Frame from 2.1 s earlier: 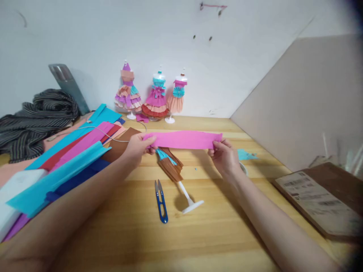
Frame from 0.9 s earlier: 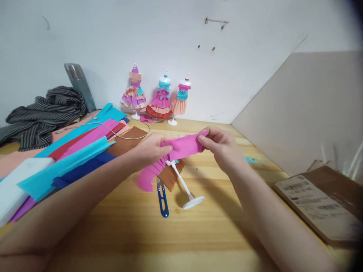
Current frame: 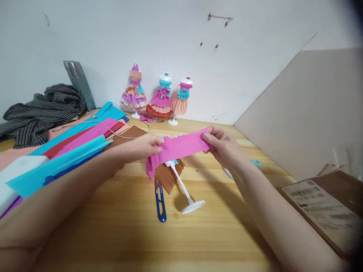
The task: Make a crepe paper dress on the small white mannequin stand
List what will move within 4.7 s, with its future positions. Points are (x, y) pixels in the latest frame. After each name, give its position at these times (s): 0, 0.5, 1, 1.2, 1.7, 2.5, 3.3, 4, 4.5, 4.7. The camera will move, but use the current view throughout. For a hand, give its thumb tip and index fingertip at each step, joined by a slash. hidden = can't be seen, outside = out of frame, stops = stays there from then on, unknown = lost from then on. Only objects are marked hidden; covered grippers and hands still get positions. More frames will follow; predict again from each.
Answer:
pink crepe paper strip: (175, 147) (176, 140) (175, 141) (175, 143) (177, 143) (178, 137) (179, 142) (184, 159) (176, 155) (180, 151)
left hand: (162, 152)/(166, 155) (170, 132)/(169, 142) (169, 132)/(158, 141) (167, 141)/(163, 144) (164, 146)/(160, 146) (162, 135)/(163, 136) (158, 149)/(159, 151) (186, 161)/(183, 171) (179, 163)/(187, 157) (173, 152)/(183, 152)
right hand: (201, 134)/(205, 138) (208, 133)/(208, 130) (213, 128)/(211, 136) (204, 135)/(203, 130) (206, 131)/(212, 134) (215, 131)/(214, 132) (205, 135)/(205, 129) (189, 154)/(185, 153) (192, 147)/(193, 145) (194, 145)/(196, 143)

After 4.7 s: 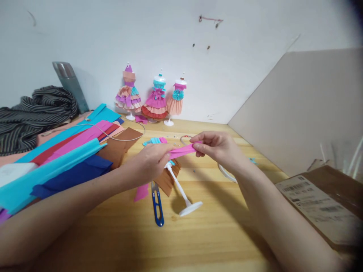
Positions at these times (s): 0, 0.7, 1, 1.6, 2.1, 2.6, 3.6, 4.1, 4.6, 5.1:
pink crepe paper strip: (176, 153) (177, 140) (179, 137) (177, 137) (174, 135) (173, 135) (175, 134) stops
left hand: (169, 154)/(179, 154) (157, 143)/(155, 151) (153, 143)/(159, 145) (151, 136)/(156, 136) (148, 131)/(154, 129) (146, 128)/(146, 124) (145, 129)/(147, 122) (146, 127)/(144, 126) (142, 128)/(142, 125) (147, 128)/(143, 128)
right hand: (189, 146)/(192, 144) (211, 133)/(213, 133) (217, 130)/(221, 131) (217, 134)/(220, 134) (209, 140)/(212, 140) (211, 140)/(212, 140) (212, 138)/(212, 135) stops

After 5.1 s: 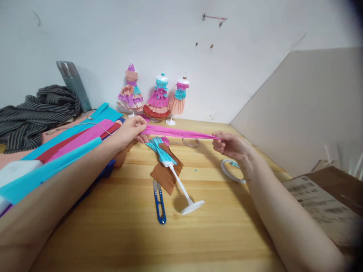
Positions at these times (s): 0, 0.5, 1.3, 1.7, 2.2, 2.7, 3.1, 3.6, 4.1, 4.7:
pink crepe paper strip: (179, 133) (178, 132) (183, 131) (182, 131) (185, 135) (187, 138) (185, 139) (173, 121) (162, 130) (177, 142)
left hand: (150, 127)/(146, 126) (144, 126)/(142, 124) (149, 134)/(149, 134) (148, 134)/(149, 131) (151, 146)/(149, 147) (152, 151)/(152, 150) (154, 151)/(154, 149) (158, 133)/(153, 127) (147, 116)/(142, 112) (154, 140)/(158, 141)
right hand: (215, 138)/(216, 136) (214, 138)/(214, 135) (217, 127)/(218, 130) (217, 127)/(216, 124) (220, 126)/(222, 129) (222, 127)/(224, 124) (218, 132)/(221, 130) (187, 149)/(190, 144) (178, 151)/(184, 156) (194, 146)/(194, 150)

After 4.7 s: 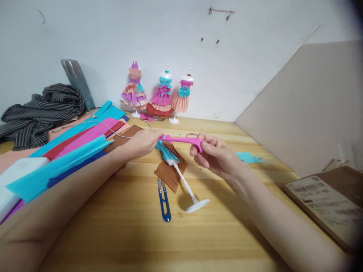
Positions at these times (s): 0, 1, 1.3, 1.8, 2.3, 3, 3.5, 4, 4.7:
pink crepe paper strip: (181, 140) (188, 145) (186, 150) (179, 145) (180, 147) (180, 145) (184, 145) (187, 146) (179, 151)
right hand: (200, 143)/(200, 148) (185, 153)/(182, 144) (180, 155)/(182, 142) (195, 150)/(187, 144) (186, 148)/(183, 136) (190, 150)/(180, 146) (181, 150)/(180, 150) (188, 148)/(182, 142) (180, 150)/(178, 155)

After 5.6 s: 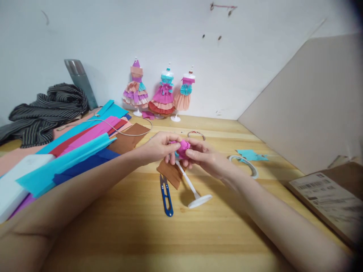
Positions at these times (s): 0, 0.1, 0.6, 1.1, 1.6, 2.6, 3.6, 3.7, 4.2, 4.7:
pink crepe paper strip: (184, 147) (184, 145) (189, 140) (191, 134) (190, 129) (177, 141) (184, 151) (183, 150) (183, 144) (180, 143)
left hand: (185, 147)/(184, 151) (185, 147)/(186, 149) (181, 136)/(180, 133) (182, 129)/(181, 131) (164, 122)/(164, 126) (173, 143)/(163, 147) (180, 154)/(171, 157) (178, 152)/(169, 156) (167, 147)/(160, 150) (152, 142)/(148, 143)
right hand: (183, 151)/(177, 148) (183, 152)/(182, 149) (194, 147)/(189, 140) (202, 132)/(201, 132) (229, 117)/(229, 121) (195, 142)/(198, 146) (189, 149)/(197, 154) (190, 149)/(197, 153) (197, 145)/(204, 150) (206, 151)/(205, 149)

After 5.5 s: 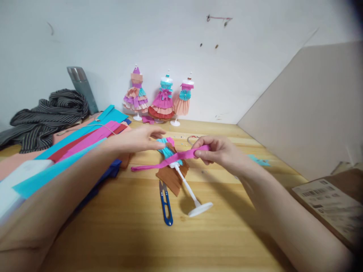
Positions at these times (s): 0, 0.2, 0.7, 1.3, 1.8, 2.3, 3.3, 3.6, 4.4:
pink crepe paper strip: (173, 159) (178, 163) (185, 156) (183, 152) (186, 156) (187, 157) (184, 152) stops
left hand: (164, 150)/(167, 138) (187, 154)/(181, 160) (186, 156)/(183, 157) (183, 149)/(176, 161) (192, 164)/(189, 164) (187, 158)/(181, 172) (184, 153)/(179, 150) (181, 154)/(179, 149) (177, 151)/(174, 157)
right hand: (193, 153)/(195, 153) (187, 159)/(187, 157) (194, 146)/(192, 144) (192, 149)/(193, 142) (186, 158)/(185, 151) (188, 156)/(187, 152) (193, 150)/(190, 150) (193, 150)/(189, 145) (193, 147)/(193, 151)

